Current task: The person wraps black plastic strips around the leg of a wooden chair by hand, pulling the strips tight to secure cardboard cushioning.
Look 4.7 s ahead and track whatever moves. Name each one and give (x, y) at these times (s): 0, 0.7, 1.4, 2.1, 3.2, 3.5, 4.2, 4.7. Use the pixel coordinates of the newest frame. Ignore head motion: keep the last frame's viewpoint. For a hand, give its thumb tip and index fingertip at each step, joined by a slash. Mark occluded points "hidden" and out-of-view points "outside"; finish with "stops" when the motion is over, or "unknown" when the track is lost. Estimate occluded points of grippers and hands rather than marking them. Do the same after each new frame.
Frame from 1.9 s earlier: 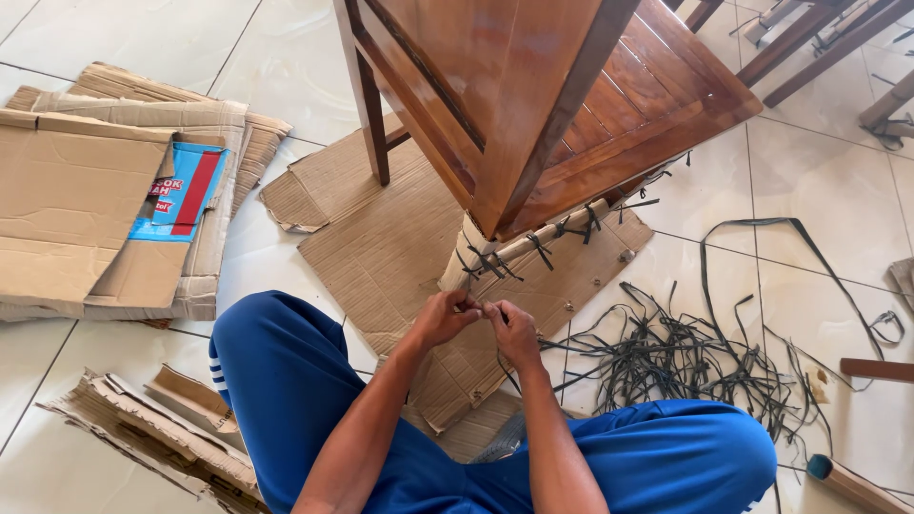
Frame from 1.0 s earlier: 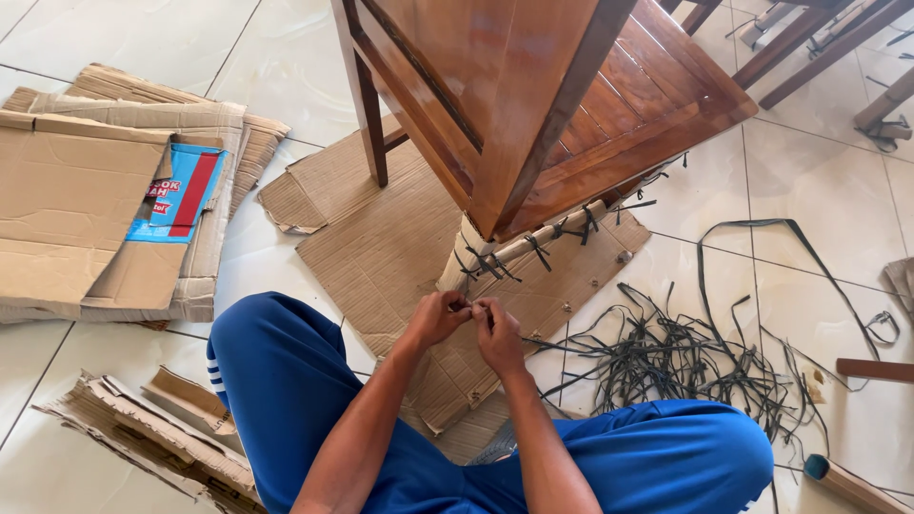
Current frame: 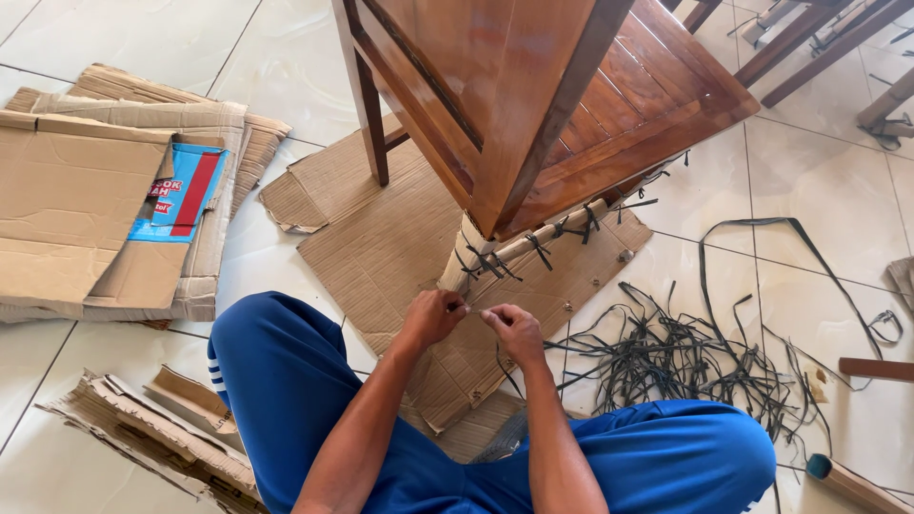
black plastic strip: (476, 311) (472, 309) (479, 298) (480, 257) (464, 270) (466, 271) (464, 273) (462, 284)
left hand: (465, 311)/(462, 309) (470, 318)/(465, 317) (452, 294)/(447, 296) (453, 246)/(463, 223) (445, 282)/(445, 282) (447, 284)/(445, 283) (443, 288)/(442, 288) (455, 290)/(455, 293)
right hand: (480, 317)/(485, 313) (474, 305)/(473, 308) (504, 302)/(506, 306) (504, 249)/(501, 255) (491, 285)/(484, 290) (488, 289)/(483, 293) (484, 293)/(477, 295) (467, 303)/(464, 308)

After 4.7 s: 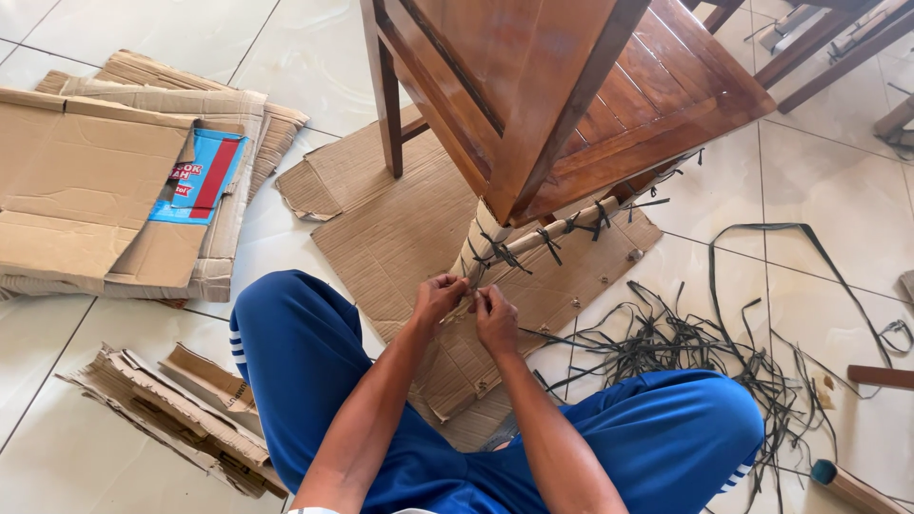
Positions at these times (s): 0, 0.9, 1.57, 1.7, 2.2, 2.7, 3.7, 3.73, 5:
left hand: (464, 282)/(464, 284) (472, 295)/(467, 291) (464, 301)/(467, 292) (461, 299)/(464, 288) (455, 291)/(458, 287) (458, 278)/(453, 279) (465, 273)/(464, 275) (465, 273)/(464, 275) (457, 286)/(455, 286)
right hand: (476, 294)/(473, 298) (487, 287)/(486, 289) (473, 282)/(477, 286) (472, 284)/(475, 285) (468, 288)/(462, 281) stops

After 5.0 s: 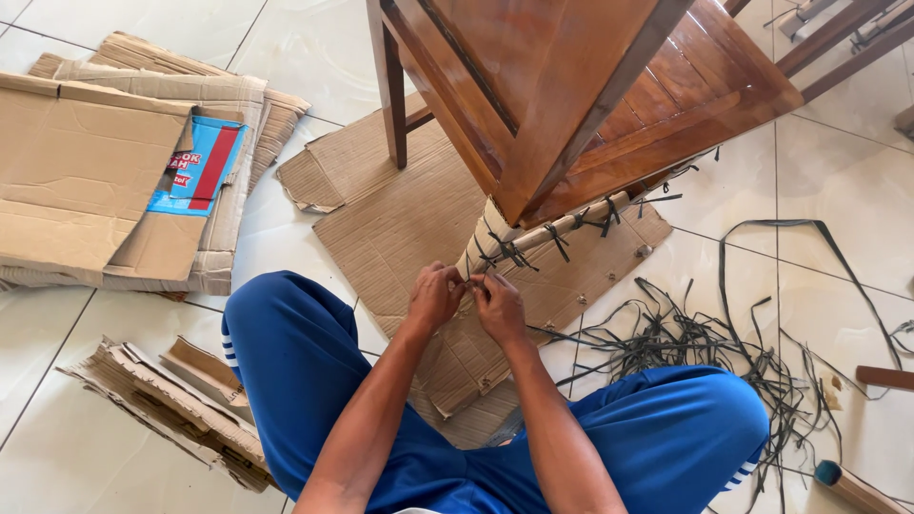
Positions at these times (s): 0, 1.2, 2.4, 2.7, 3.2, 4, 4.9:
left hand: (463, 287)/(460, 287) (460, 263)/(463, 256) (463, 282)/(467, 283) (463, 281)/(463, 282) (463, 257)/(465, 272) (470, 271)/(470, 273) (474, 271)/(473, 277)

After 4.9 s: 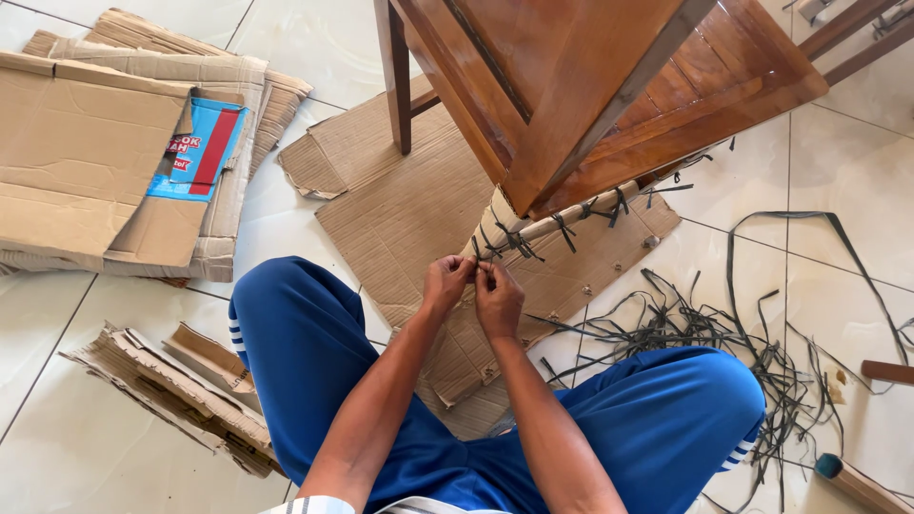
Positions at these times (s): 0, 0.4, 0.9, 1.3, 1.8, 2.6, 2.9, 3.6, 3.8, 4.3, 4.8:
left hand: (476, 260)/(476, 266) (471, 258)/(471, 265) (473, 264)/(470, 260) (474, 260)/(469, 259) (470, 251)/(468, 255) (477, 260)/(473, 261) (483, 261)/(479, 262) (483, 264)/(481, 265) (483, 266)/(481, 266) (483, 264)/(481, 263) (500, 303)/(497, 296)
right hand: (480, 272)/(478, 267) (474, 274)/(471, 268) (476, 271)/(473, 267) (476, 273)/(474, 267) (487, 278)/(488, 277) (490, 281)/(490, 284) (486, 283)/(486, 285) (482, 287)/(481, 290) (481, 287)/(482, 290) (480, 292)/(478, 290) (498, 316)/(498, 314)

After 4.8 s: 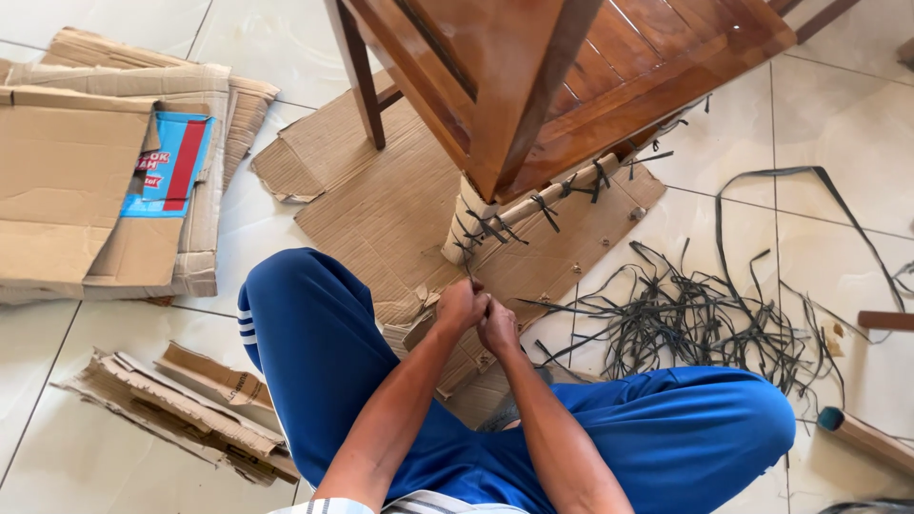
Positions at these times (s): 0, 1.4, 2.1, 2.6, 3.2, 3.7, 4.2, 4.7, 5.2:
black plastic strip: (467, 261) (468, 243) stops
black plastic strip: hidden (571, 288) (571, 288) (571, 288) (576, 281) (544, 282) (526, 282) (502, 268) (476, 278)
left hand: (484, 298)/(481, 291) (556, 333)/(555, 328) (554, 329)/(553, 325) (549, 324)/(548, 320) (561, 293)/(559, 292) (542, 285)/(539, 287) (517, 293)/(519, 292) (456, 275)/(456, 264) (445, 237)/(460, 238)
right hand: (482, 311)/(483, 309) (607, 329)/(605, 323) (611, 307)/(621, 294) (600, 314)/(598, 300) (596, 287)/(597, 272) (555, 289)/(554, 284) (531, 269)/(526, 272) (509, 259)/(510, 262) (493, 264)/(497, 258)

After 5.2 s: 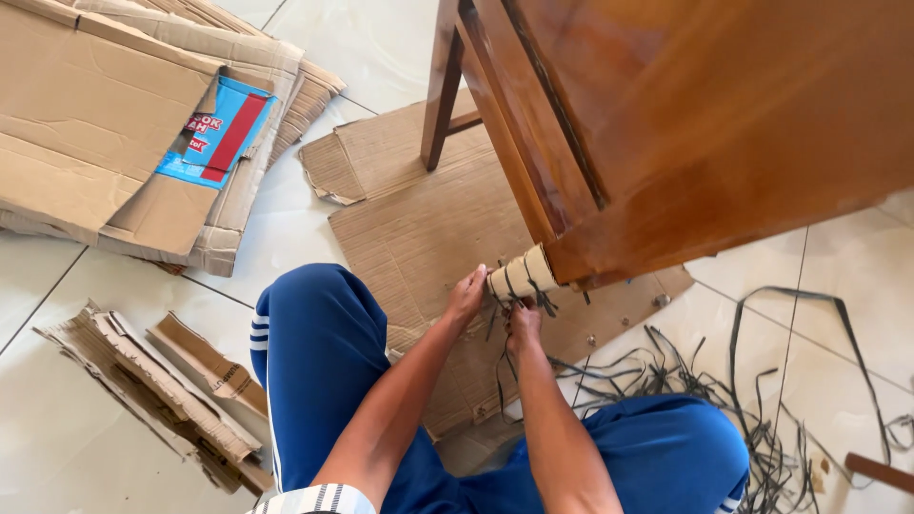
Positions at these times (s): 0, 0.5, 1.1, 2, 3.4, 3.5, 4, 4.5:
black plastic strip: (498, 311) (496, 308) (492, 292) (478, 284) (489, 296) stops
left hand: (483, 267)/(495, 270) (498, 263)/(499, 276) (477, 264)/(481, 262) (464, 286)/(466, 282) (487, 301)/(483, 296) (486, 302)/(482, 296) (480, 307)/(485, 300) (478, 294)/(478, 291)
right hand: (517, 301)/(520, 294) (509, 301)/(503, 297) (512, 295)/(512, 289) (487, 295)/(489, 292) (484, 319)/(481, 312) (495, 311)/(494, 302) (491, 290)/(493, 290) (488, 301)/(483, 290)

